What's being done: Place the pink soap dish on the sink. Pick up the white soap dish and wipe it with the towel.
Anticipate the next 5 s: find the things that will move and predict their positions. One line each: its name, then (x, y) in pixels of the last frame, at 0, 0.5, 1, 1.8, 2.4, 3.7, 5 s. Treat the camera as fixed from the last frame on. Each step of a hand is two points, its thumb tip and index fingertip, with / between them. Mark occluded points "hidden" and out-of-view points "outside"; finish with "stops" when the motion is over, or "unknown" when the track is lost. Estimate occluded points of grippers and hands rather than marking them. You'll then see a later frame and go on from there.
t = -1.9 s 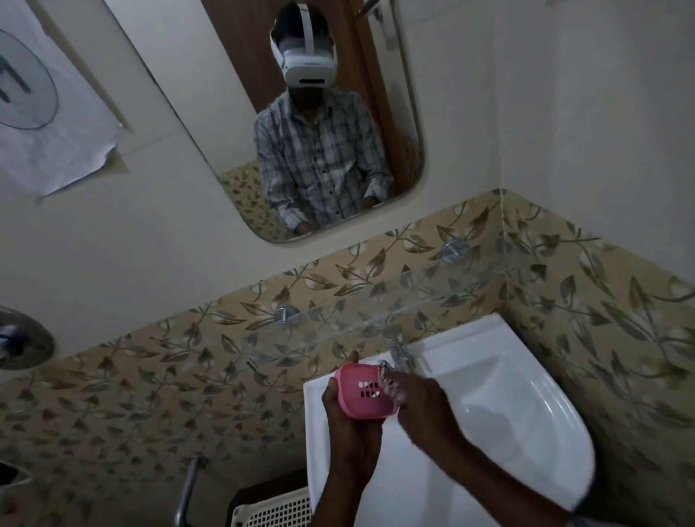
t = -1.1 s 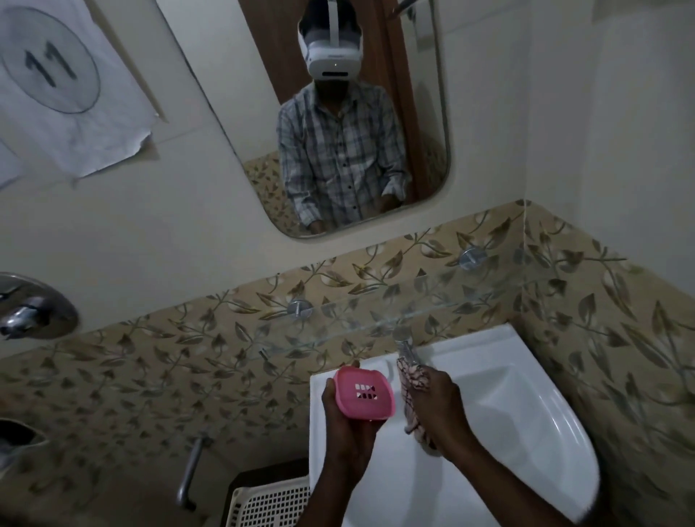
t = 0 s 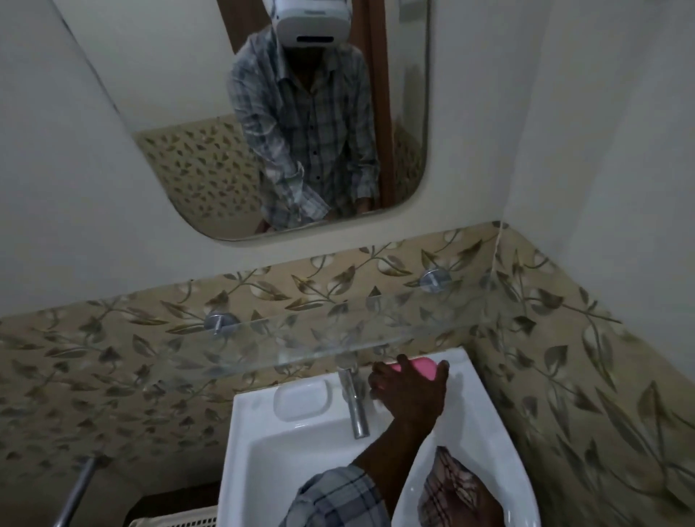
white soap dish lid with floral print: (302, 399) (302, 399) (302, 399) (302, 413) (304, 456) (308, 447) (304, 432)
pink plaid towel: hidden hidden (443, 407) (443, 415) (438, 433) (382, 422) (343, 440)

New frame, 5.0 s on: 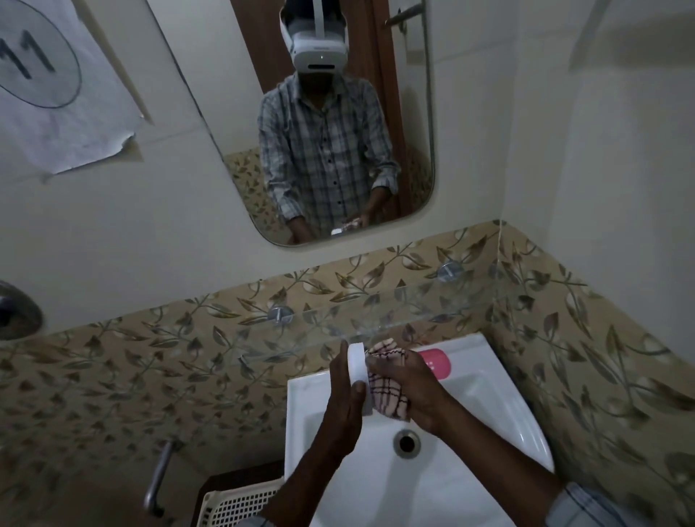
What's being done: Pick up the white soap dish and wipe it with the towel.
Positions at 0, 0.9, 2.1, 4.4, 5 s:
white soap dish lid with floral print: (359, 376) (350, 380) (372, 375) (358, 389) (354, 399)
pink plaid towel: (388, 380) (408, 351) (396, 370) (383, 390) (372, 402)
left hand: (363, 375)/(347, 343) (348, 374)/(356, 365) (371, 380)/(356, 352) (343, 370)/(367, 374) (358, 370)/(366, 388)
right hand: (366, 366)/(363, 358) (406, 339)/(402, 330) (405, 380)/(393, 351) (361, 384)/(366, 374) (377, 413)/(378, 376)

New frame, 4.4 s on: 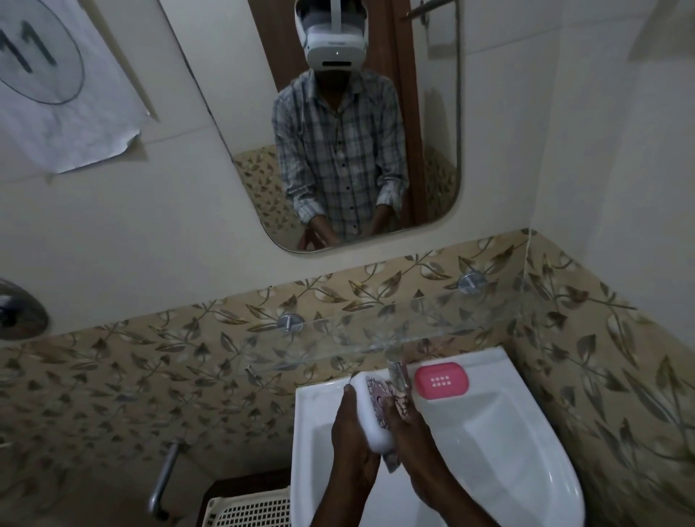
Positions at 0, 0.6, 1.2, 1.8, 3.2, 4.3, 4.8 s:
white soap dish lid with floral print: (372, 411) (368, 422) (359, 414) (364, 427) (367, 416) (368, 431) (336, 447)
pink plaid towel: (399, 411) (387, 425) (430, 416) (371, 434) (382, 435) (387, 435) (413, 459)
left hand: (356, 387)/(381, 393) (372, 388)/(380, 407) (357, 394)/(371, 396) (359, 390)/(392, 412) (357, 378)/(380, 393) (368, 388)/(388, 408) (312, 417)/(333, 425)
right hand: (375, 404)/(381, 392) (392, 436)/(393, 396) (424, 420)/(423, 408) (395, 436)/(362, 440) (400, 438)/(373, 432) (406, 444)/(383, 421) (414, 462)/(402, 452)

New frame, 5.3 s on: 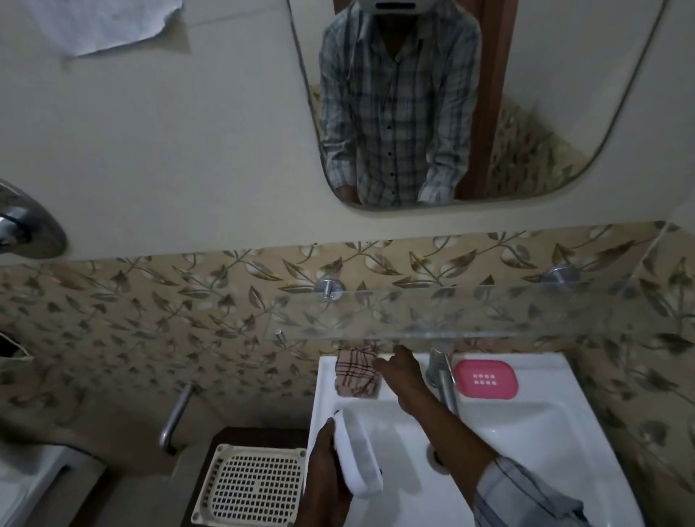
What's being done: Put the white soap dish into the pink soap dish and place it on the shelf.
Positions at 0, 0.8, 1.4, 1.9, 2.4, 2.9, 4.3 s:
pink soap dish: (485, 379) (485, 379) (485, 379) (493, 402) (446, 395) (456, 405) (445, 303)
white soap dish lid with floral print: (357, 452) (505, 366) (478, 375) (496, 385) (461, 379) (471, 376) (443, 281)
left hand: (338, 422)/(357, 431) (418, 381)/(424, 391) (390, 417)/(401, 427) (477, 433)/(455, 407) (461, 403)/(441, 359) (471, 419)/(443, 363) (421, 285)/(410, 282)
right hand: (371, 359)/(383, 349) (516, 399)/(510, 343) (492, 406)/(469, 347) (495, 432)/(483, 356) (459, 442)/(440, 356) (463, 442)/(457, 347) (478, 313)/(477, 269)

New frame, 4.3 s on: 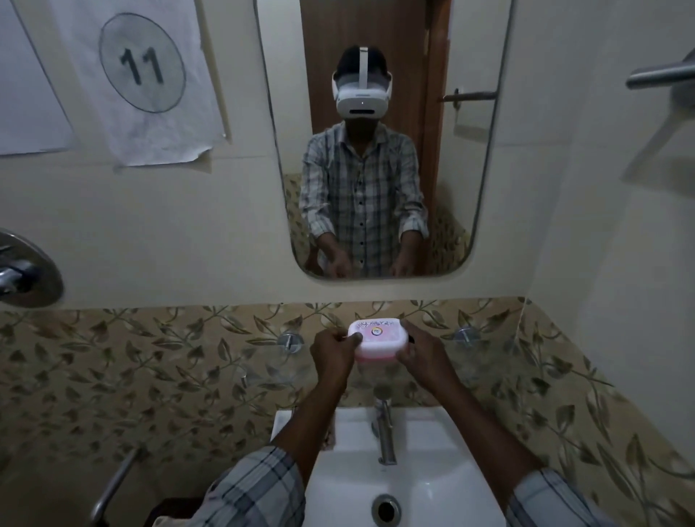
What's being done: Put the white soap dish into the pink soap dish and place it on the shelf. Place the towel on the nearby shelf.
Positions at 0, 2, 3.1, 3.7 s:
white soap dish lid with floral print: (377, 335) (374, 349) (374, 349) hidden
pink plaid towel: (328, 437) hidden (285, 473) outside

